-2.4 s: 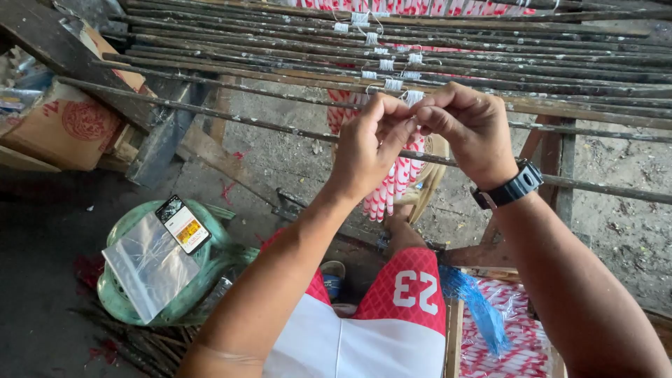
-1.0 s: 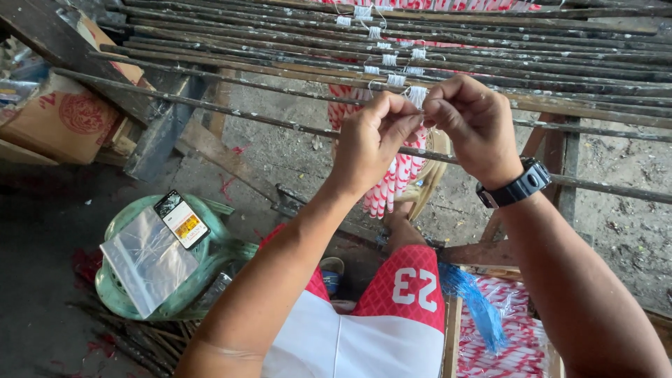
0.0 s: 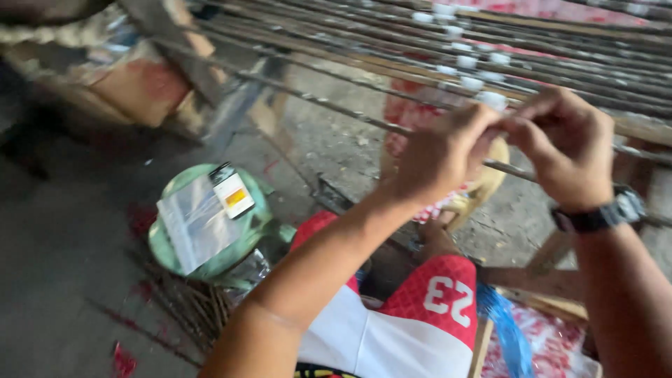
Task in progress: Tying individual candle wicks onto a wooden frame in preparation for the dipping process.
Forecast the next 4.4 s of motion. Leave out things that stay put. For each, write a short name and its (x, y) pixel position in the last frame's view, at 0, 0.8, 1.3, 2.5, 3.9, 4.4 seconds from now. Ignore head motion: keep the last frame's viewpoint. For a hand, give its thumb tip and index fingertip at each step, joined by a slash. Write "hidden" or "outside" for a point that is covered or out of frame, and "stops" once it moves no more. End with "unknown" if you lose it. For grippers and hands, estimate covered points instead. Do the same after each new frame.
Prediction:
short white string: hidden (449, 189) (462, 152) (472, 149) (478, 139) (488, 147)
left hand: (498, 134)/(502, 121) (436, 191)/(434, 195) (443, 158)/(438, 164) (468, 151)/(468, 149) (465, 141)/(473, 135) (480, 148)/(487, 138)
right hand: (509, 117)/(516, 124) (458, 179)/(449, 186) (467, 159)/(469, 162) (479, 153)/(481, 155) (482, 142)/(481, 148) (491, 145)/(491, 151)

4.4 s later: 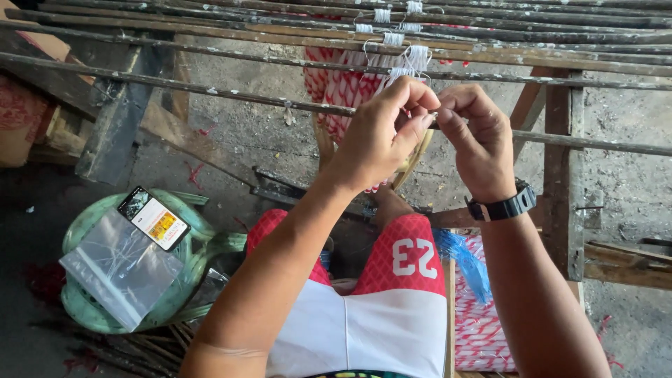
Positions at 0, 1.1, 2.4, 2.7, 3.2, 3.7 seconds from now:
wax-speckled wooden rod: (373, 114) (373, 114) (335, 100) (328, 77) (327, 43) (324, 36)
bunch of red-and-white striped candles: hidden hidden (358, 161) (347, 134) (336, 79) (340, 77)
short white string: (435, 111) (425, 99) hidden hidden hidden hidden
left hand: (428, 115)/(433, 103) (422, 133)/(409, 131) (343, 111)/(336, 73) (317, 84)/(306, 19) (307, 49)/outside (310, 43)/outside
right hand: (437, 108)/(436, 115) (472, 101)/(465, 109) (467, 67)/(460, 56) outside outside outside

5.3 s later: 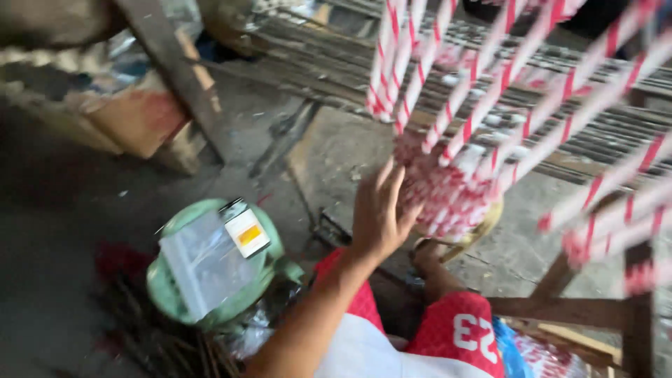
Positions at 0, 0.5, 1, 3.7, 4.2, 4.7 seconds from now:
wax-speckled wooden rod: hidden (419, 162) (411, 178) hidden hidden (471, 190)
bunch of red-and-white striped candles: hidden (406, 207) (402, 201) hidden hidden (443, 214)
left hand: (416, 203)/(400, 166) (340, 251)/(331, 235) (368, 241)/(363, 227) (346, 168)/(339, 145) (337, 163)/(327, 134) (420, 194)/(403, 164)

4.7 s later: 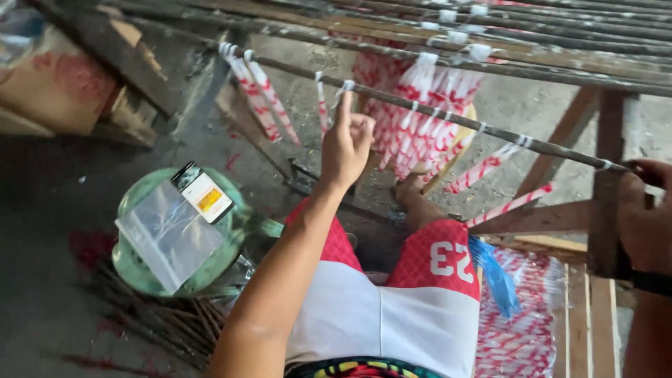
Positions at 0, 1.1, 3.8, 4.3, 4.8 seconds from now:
wax-speckled wooden rod: (420, 108) (425, 110) (384, 86) (332, 64) (332, 64)
bunch of red-and-white striped candles: (399, 142) (372, 130) (417, 140) (405, 149) (405, 149)
left hand: (371, 124)/(348, 91) (542, 215)/(573, 182) (320, 158)/(314, 145) (143, 211)/(143, 214) (113, 214)/(114, 215)
right hand: (633, 177)/(634, 165) (652, 181)/(643, 171) (469, 167)/(468, 167) (370, 193)/(375, 193) (383, 201)/(388, 199)

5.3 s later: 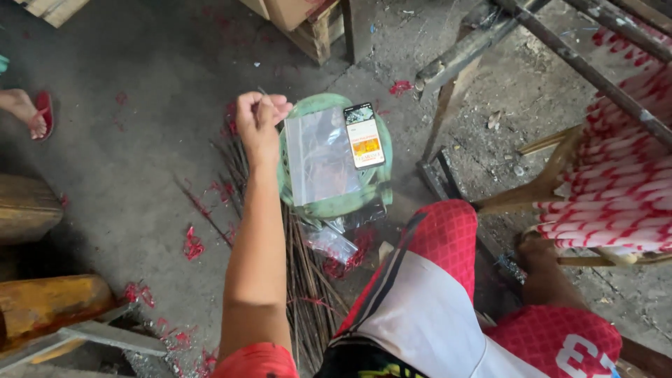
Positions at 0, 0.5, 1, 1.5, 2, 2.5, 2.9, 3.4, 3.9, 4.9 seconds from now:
wax-speckled wooden rod: (614, 94) (614, 94) (614, 94) (614, 94) outside outside stops
bunch of red-and-white striped candles: (609, 215) (609, 215) (609, 215) (609, 215) (624, 228) outside outside (664, 229) outside outside
short white string: (265, 96) (297, 81) (628, 284) outside outside outside outside outside outside outside
left hand: (266, 102)/(266, 100) (290, 89)/(294, 92) (606, 267)/(594, 272) outside outside outside outside outside outside outside
right hand: (520, 241)/(523, 241) (524, 247)/(526, 239) (635, 341)/(651, 295) outside outside outside outside outside outside outside

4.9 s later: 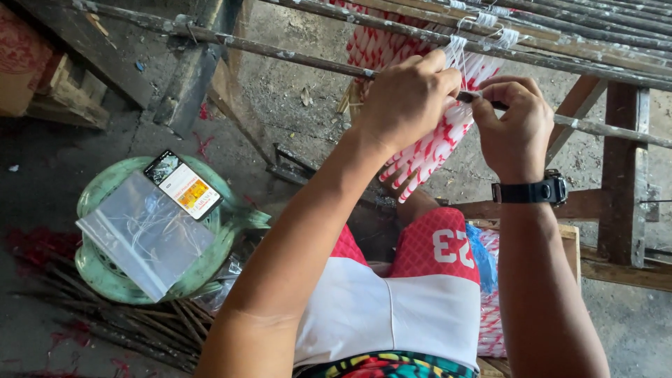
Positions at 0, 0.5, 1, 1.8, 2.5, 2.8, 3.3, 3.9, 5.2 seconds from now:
bunch of red-and-white striped candles: (433, 149) (435, 147) (435, 148) (438, 150) (449, 147) (459, 134) (463, 125) (407, 141) (472, 116)
short white string: (462, 88) hidden hidden hidden hidden hidden hidden (466, 95) (460, 145)
left hand: (448, 87)/(441, 95) (451, 84)/(443, 90) (457, 91)/(448, 94) (463, 80)/(454, 83) (466, 86)/(455, 83) (469, 95)/(455, 102) (471, 101)/(461, 95) (461, 104)/(455, 101) (458, 145)/(458, 133)
right hand: (482, 101)/(480, 100) (482, 101)/(480, 100) (482, 101)/(480, 101) (481, 101)/(480, 101) (481, 100)/(480, 99) (482, 100)/(481, 99) (478, 99)/(479, 97) (498, 108)/(472, 98) (475, 143)/(455, 142)

